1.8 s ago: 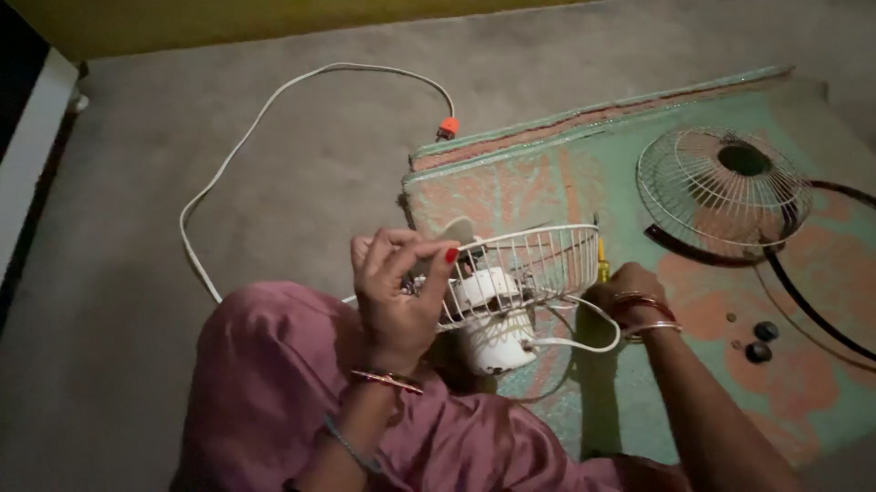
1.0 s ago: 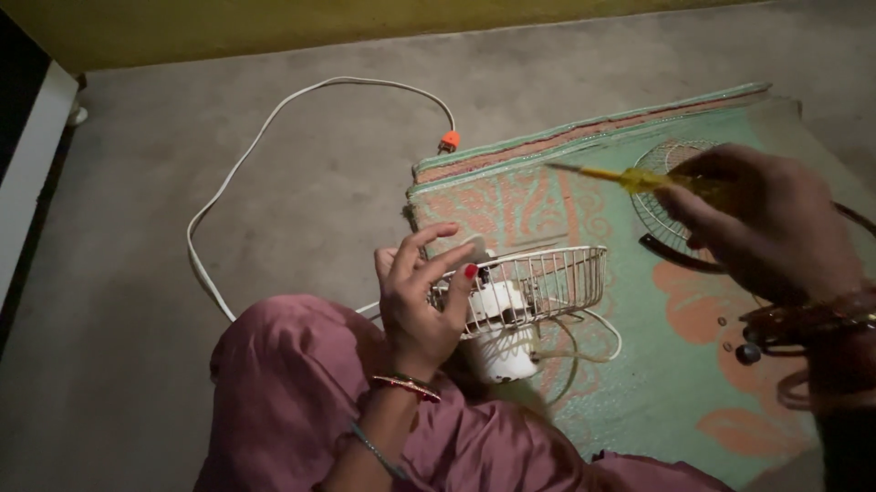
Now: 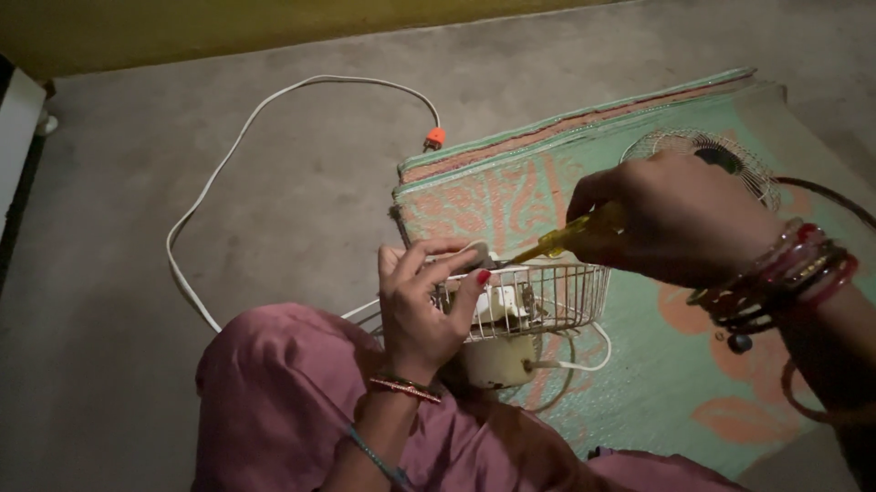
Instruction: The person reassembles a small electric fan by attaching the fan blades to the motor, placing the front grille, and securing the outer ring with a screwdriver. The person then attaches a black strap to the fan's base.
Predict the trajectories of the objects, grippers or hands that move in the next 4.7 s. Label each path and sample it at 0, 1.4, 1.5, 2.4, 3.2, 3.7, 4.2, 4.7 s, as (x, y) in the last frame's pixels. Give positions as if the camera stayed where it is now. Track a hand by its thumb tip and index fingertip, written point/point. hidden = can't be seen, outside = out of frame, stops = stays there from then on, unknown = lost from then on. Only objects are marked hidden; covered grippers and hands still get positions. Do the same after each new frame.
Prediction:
yellow-handled screwdriver: (556, 242) (544, 246) (542, 246) (548, 246) (543, 252) (529, 257) (547, 237) (547, 240)
right hand: (566, 252)/(578, 225) (547, 257)/(558, 229) (544, 258)/(560, 231) (554, 259)/(548, 228) (544, 271)/(535, 228) (553, 255)/(535, 248) (568, 252)/(560, 220) (559, 254)/(556, 222)

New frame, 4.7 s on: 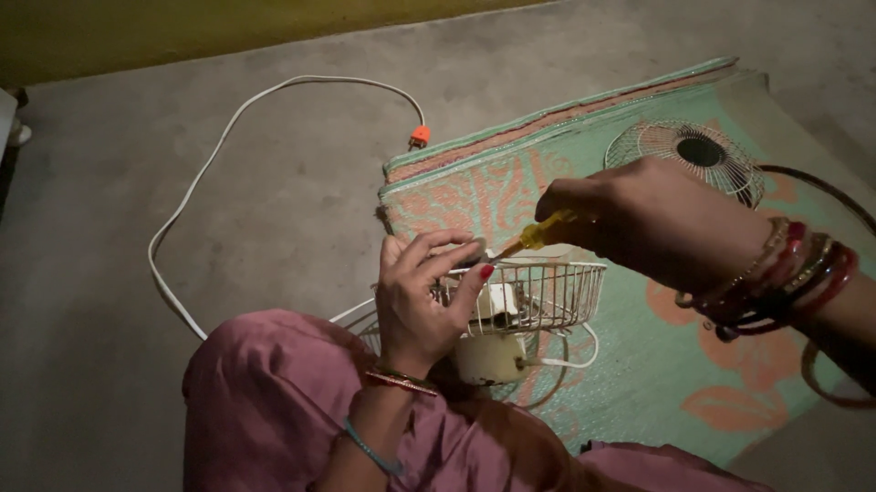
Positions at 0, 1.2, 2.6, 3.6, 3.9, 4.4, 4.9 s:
yellow-handled screwdriver: (534, 235) (525, 236) (521, 254) (618, 206) (600, 224) (562, 252) (544, 287)
white fan with motor, rear grille and blades: (497, 302) (495, 302) (495, 303) (499, 303) (497, 306) (489, 311) (478, 305)
right hand: (546, 249)/(542, 216) (533, 247)/(531, 220) (536, 268)/(533, 235) (658, 219)/(660, 197) (625, 240)/(627, 222) (590, 291)/(596, 277) (580, 285)/(577, 266)

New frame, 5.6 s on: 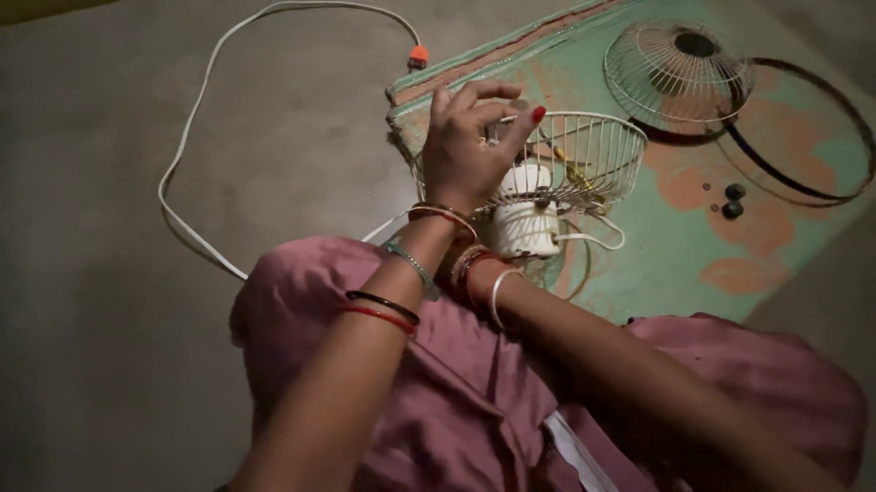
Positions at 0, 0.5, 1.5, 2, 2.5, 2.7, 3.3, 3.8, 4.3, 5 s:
left hand: (534, 116)/(520, 118) (535, 117)/(516, 122) (526, 131)/(518, 124) (525, 147)/(519, 127) (522, 144)/(519, 122) (519, 139)/(516, 119) (525, 125)/(520, 116) (526, 124)/(518, 118) (527, 120)/(517, 114) (528, 128)/(514, 117)
right hand: (431, 269)/(431, 260) (422, 269)/(424, 264) (588, 140)/(569, 126) (550, 123)/(537, 124) (534, 153)/(522, 143) (530, 159)/(527, 152) (528, 148)/(513, 136) (525, 150)/(502, 138) (524, 148)/(503, 132) (528, 156)/(505, 143)

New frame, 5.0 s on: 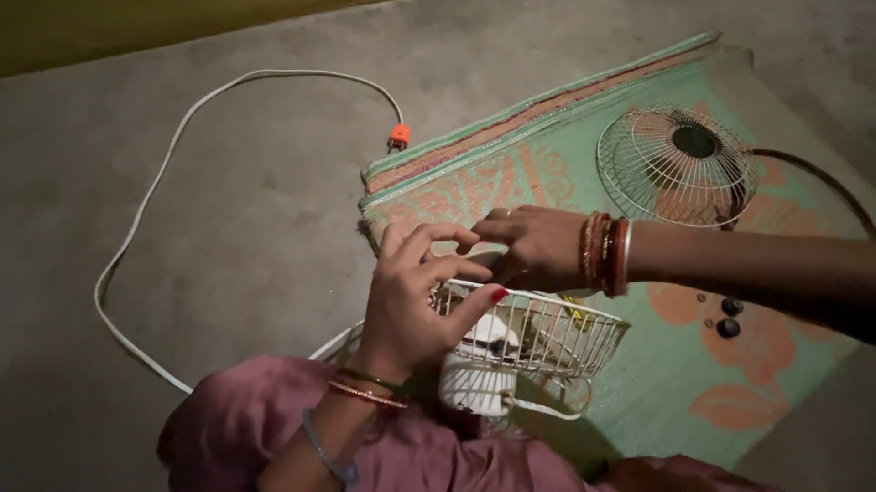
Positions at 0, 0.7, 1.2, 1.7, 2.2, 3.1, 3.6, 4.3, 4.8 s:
white fan with motor, rear grille and blades: (498, 333) (501, 328) (502, 318) (504, 315) (502, 317) (506, 339) (503, 347) (503, 367) (506, 371)
left hand: (499, 294)/(483, 277) (504, 294)/(490, 256) (506, 280)/(492, 241) (510, 268)/(489, 225) (516, 271)/(493, 230) (520, 305)/(482, 288) (527, 318)/(481, 300) (533, 347)/(487, 323) (535, 368)/(486, 340)
right hand: (504, 293)/(479, 275) (516, 287)/(505, 282) (507, 282)/(478, 266) (504, 273)/(471, 260) (512, 270)/(502, 259) (511, 296)/(496, 289) (488, 297)/(481, 283) (507, 309)/(506, 301) (550, 322)/(526, 310)

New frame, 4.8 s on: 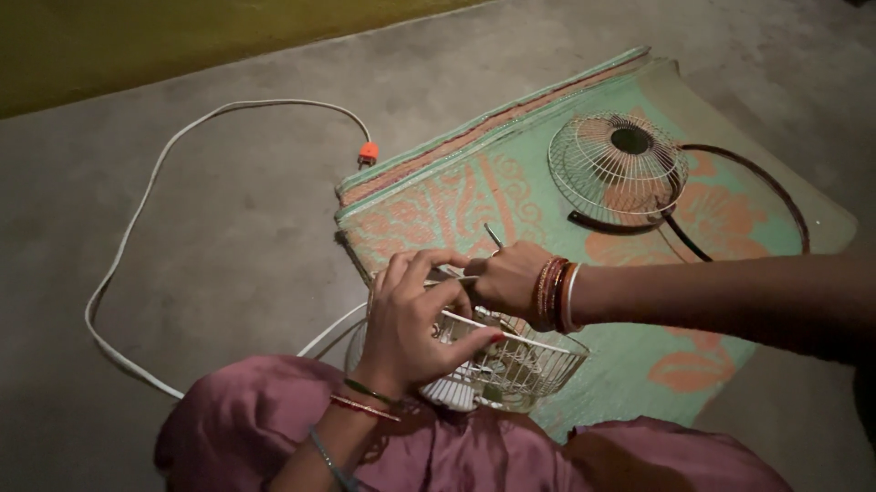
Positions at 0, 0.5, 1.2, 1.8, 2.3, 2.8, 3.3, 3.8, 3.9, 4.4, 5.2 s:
white fan with motor, rear grille and blades: (475, 347) (474, 341) (473, 345) (470, 349) (471, 348) (471, 351) (464, 393) (446, 394) (446, 394) (440, 385) (448, 389)
left hand: (495, 335)/(452, 318) (500, 345)/(453, 327) (500, 348)/(453, 330) (502, 348)/(453, 328) (497, 348)/(456, 326) (490, 373)/(448, 349) outside/(425, 449) (440, 381)/(430, 361) (452, 357)/(452, 334) (444, 399)/(465, 355) (456, 402)/(451, 323)
right hand: (512, 304)/(490, 296) (521, 313)/(500, 304) (507, 313)/(493, 307) (501, 319)/(495, 313) (517, 320)/(478, 309) (513, 327)/(467, 317) (497, 364)/(471, 346) (465, 327)/(463, 325) (472, 318)/(466, 322) (482, 332)/(473, 326) (492, 335)/(485, 332)

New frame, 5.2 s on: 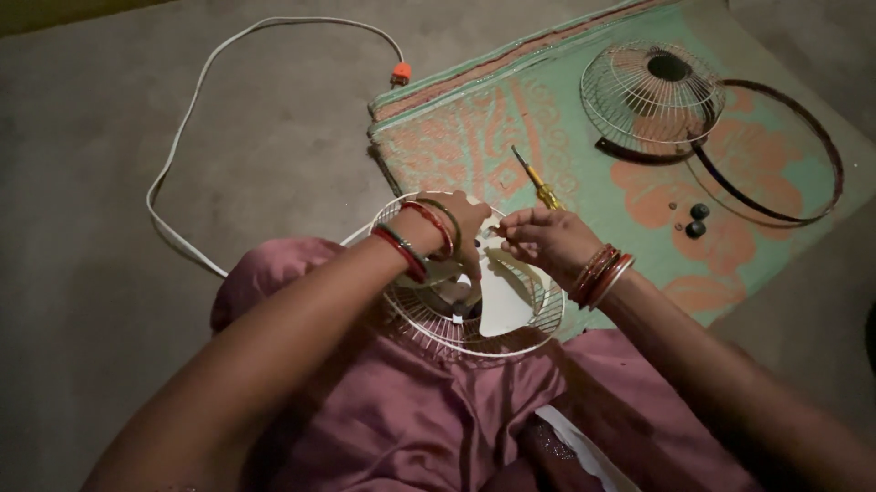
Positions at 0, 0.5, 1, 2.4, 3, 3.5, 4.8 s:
white fan with motor, rear grille and blades: (465, 277) (462, 272) (462, 274) (466, 274) (463, 269) (469, 268) (502, 236)
left hand: (472, 285)/(473, 222) (466, 261)/(466, 235) (473, 268)/(465, 228) (441, 250)/(433, 216) (395, 223)/(378, 223) (422, 186)/(419, 176) (521, 195)/(501, 115)
right hand: (511, 231)/(504, 229) (506, 231)/(500, 227) (514, 227)/(508, 224) (506, 230)/(498, 227) (490, 253)/(486, 253) (492, 249)/(487, 250) (557, 203)/(553, 202)

